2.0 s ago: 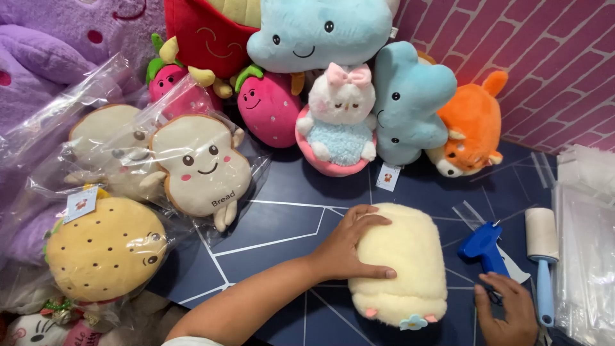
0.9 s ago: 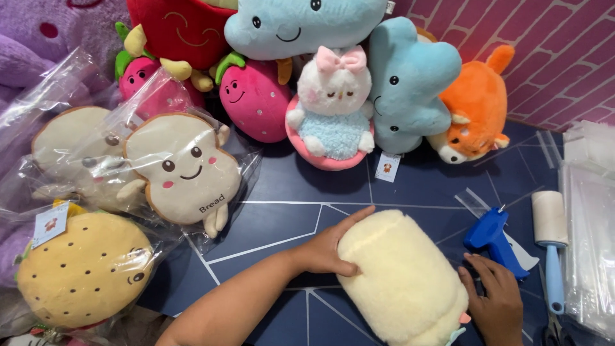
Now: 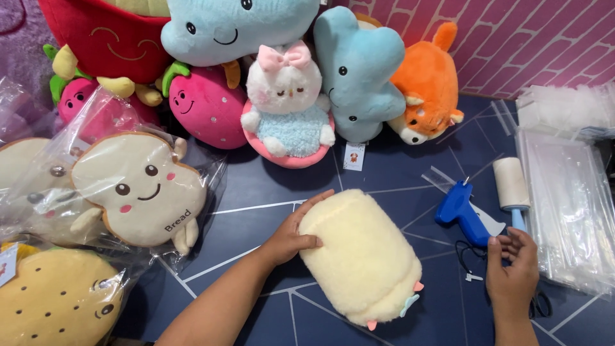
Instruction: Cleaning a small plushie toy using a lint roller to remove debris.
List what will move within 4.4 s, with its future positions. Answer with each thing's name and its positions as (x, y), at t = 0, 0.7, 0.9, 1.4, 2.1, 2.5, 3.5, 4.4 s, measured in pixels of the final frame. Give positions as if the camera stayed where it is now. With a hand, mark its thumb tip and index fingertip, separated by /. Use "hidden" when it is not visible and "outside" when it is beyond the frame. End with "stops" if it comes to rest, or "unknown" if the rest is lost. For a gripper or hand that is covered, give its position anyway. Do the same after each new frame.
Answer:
lint roller with light blue handle: (513, 196) (513, 196) (513, 196) (513, 196) (513, 196) (511, 195) (390, 222) (376, 251)
blue tagging gun: (463, 213) (462, 216) (458, 218) (447, 215) (450, 206) stops
left hand: (322, 242)/(330, 194) (322, 242)/(331, 194) (322, 242)/(331, 194) (320, 243)/(331, 194) (317, 241)/(327, 191) (321, 243)/(330, 195) (320, 233)/(334, 197) (323, 241)/(338, 205)
right hand: (494, 240)/(510, 230) (463, 244)/(489, 231) (458, 245)/(482, 230) (451, 234)/(465, 208) (475, 217)/(492, 206) (509, 229)/(525, 211) (430, 213)/(449, 239) (414, 235)/(438, 254)

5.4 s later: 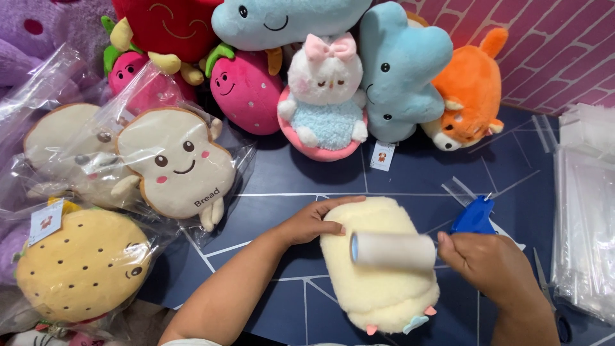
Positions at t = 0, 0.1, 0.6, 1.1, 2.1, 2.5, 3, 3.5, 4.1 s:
cream-yellow plush toy: (378, 270) (378, 267) (376, 267) (375, 263) (375, 267) (374, 267) (371, 269) (354, 229) (351, 235)
lint roller with light blue handle: (402, 252) (401, 218) (397, 223) (399, 269) (401, 222) (398, 220) (394, 244) (429, 216) (378, 273)
left hand: (344, 232)/(362, 202) (344, 230)/(360, 199) (341, 231)/(358, 201) (342, 231)/(361, 203) (342, 227)/(358, 199) (342, 227)/(359, 200) (341, 225)/(358, 202) (321, 192)/(331, 169) (323, 189)/(336, 173)
right hand: (442, 242)/(464, 264) (439, 221)/(454, 243) (433, 228)/(452, 251) (436, 254)/(463, 273) (439, 228)/(459, 251) (435, 229)/(455, 252) (431, 242)/(455, 268) (472, 221)/(476, 248) (412, 255)/(426, 273)

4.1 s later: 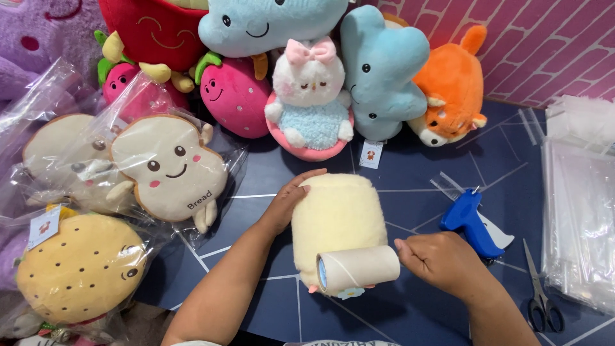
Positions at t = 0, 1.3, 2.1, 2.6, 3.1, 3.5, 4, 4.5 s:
cream-yellow plush toy: (339, 231) (343, 232) (333, 241) (328, 236) (327, 237) (326, 237) (324, 236) (324, 242)
lint roller with light blue handle: (366, 266) (377, 194) (365, 242) (359, 276) (363, 260) (365, 261) (362, 260) (366, 230)
left hand: (311, 187)/(324, 172) (314, 186)/(327, 168) (320, 206)/(330, 171) (317, 201)/(327, 174) stops
right hand: (398, 248)/(414, 265) (402, 199)/(398, 236) (395, 220)/(407, 247) (383, 236)/(402, 258) (390, 228)/(403, 253) (390, 228)/(403, 253) (388, 227)/(400, 251) (397, 215)/(408, 241)

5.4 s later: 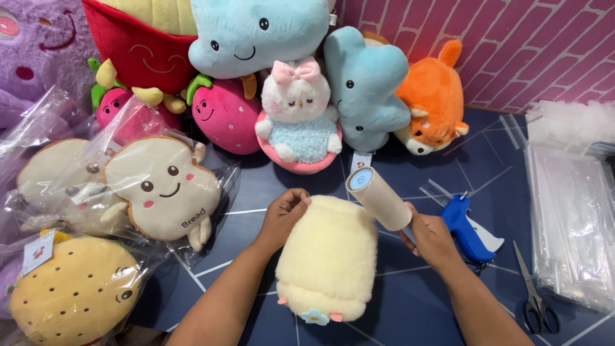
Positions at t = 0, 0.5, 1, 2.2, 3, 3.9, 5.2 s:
cream-yellow plush toy: (328, 259) (353, 258) (354, 259) (362, 238) (369, 253) (358, 236) (347, 248)
lint roller with light blue handle: (383, 204) (395, 214) (394, 232) (363, 280) (410, 207) (378, 240) (377, 229)
left hand: (309, 200)/(308, 201) (316, 287)/(314, 276) (328, 279)/(330, 206) (332, 244)/(323, 217) (353, 294)/(337, 225) (341, 268)/(325, 209) (323, 228)/(323, 210)
right hand: (409, 203)/(404, 246) (422, 221)/(428, 253) (434, 236)/(431, 247) (409, 275)/(426, 299) (454, 225)/(463, 253) (426, 247)/(433, 270) (417, 229)/(432, 254)

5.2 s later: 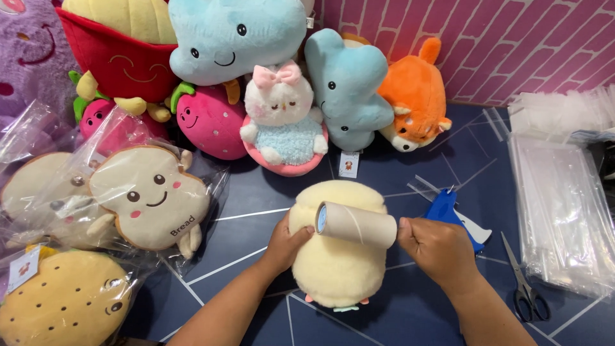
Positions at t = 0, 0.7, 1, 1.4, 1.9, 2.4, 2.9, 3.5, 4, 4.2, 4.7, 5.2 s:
cream-yellow plush toy: (337, 246) (335, 240) (330, 238) (330, 241) (330, 242) (333, 247) (319, 265) (311, 273) (317, 279) (313, 282) (311, 252) (311, 266)
lint roller with light blue handle: (364, 226) (368, 213) (365, 262) (370, 240) (373, 215) (379, 208) (372, 218) (346, 290) (363, 217) (339, 250) (351, 200) (339, 283)
left hand: (313, 227)/(312, 210) (310, 208)/(315, 214) (305, 207)/(312, 214) (306, 210)/(312, 217) (305, 211)/(311, 218) (308, 209)/(318, 211) (293, 210)/(313, 194) (308, 216)/(322, 210) (310, 217)/(330, 219) (304, 215)/(326, 214) (300, 227)/(303, 183) (301, 229)/(311, 205)
right hand: (403, 223)/(419, 247) (397, 209)/(409, 233) (386, 228)/(404, 248) (389, 218)/(399, 238) (397, 206)/(405, 227) (411, 201)/(424, 227) (398, 210)/(406, 234) (377, 256)/(392, 269) (390, 218)/(391, 253) (364, 315)/(371, 284) (350, 247)/(367, 240) (376, 282)/(376, 263)

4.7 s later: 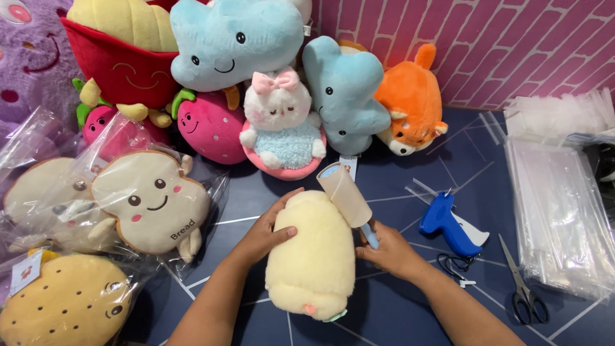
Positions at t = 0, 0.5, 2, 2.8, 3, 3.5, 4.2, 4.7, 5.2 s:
cream-yellow plush toy: (310, 255) (310, 268) (323, 273) (336, 267) (324, 268) (324, 266) (307, 269) (298, 267) (307, 272)
lint roller with light blue handle: (350, 203) (338, 284) (341, 208) (348, 222) (339, 241) (349, 224) (344, 304) (335, 302) (349, 221)
left hand: (299, 230)/(302, 186) (300, 231)/(310, 207) (286, 224)/(290, 195) (314, 234)/(314, 208) (307, 232)/(310, 208) (305, 228)/(309, 207) (291, 229)/(305, 205) (288, 230)/(301, 204) (292, 222)/(301, 203)
right hand: (349, 249)/(366, 243) (374, 282)/(374, 264) (359, 219)/(362, 259) (377, 227)/(374, 246) (367, 236)/(364, 249) (380, 222)/(398, 241) (361, 264)/(387, 277) (354, 259)/(376, 271) (379, 216)/(391, 243)

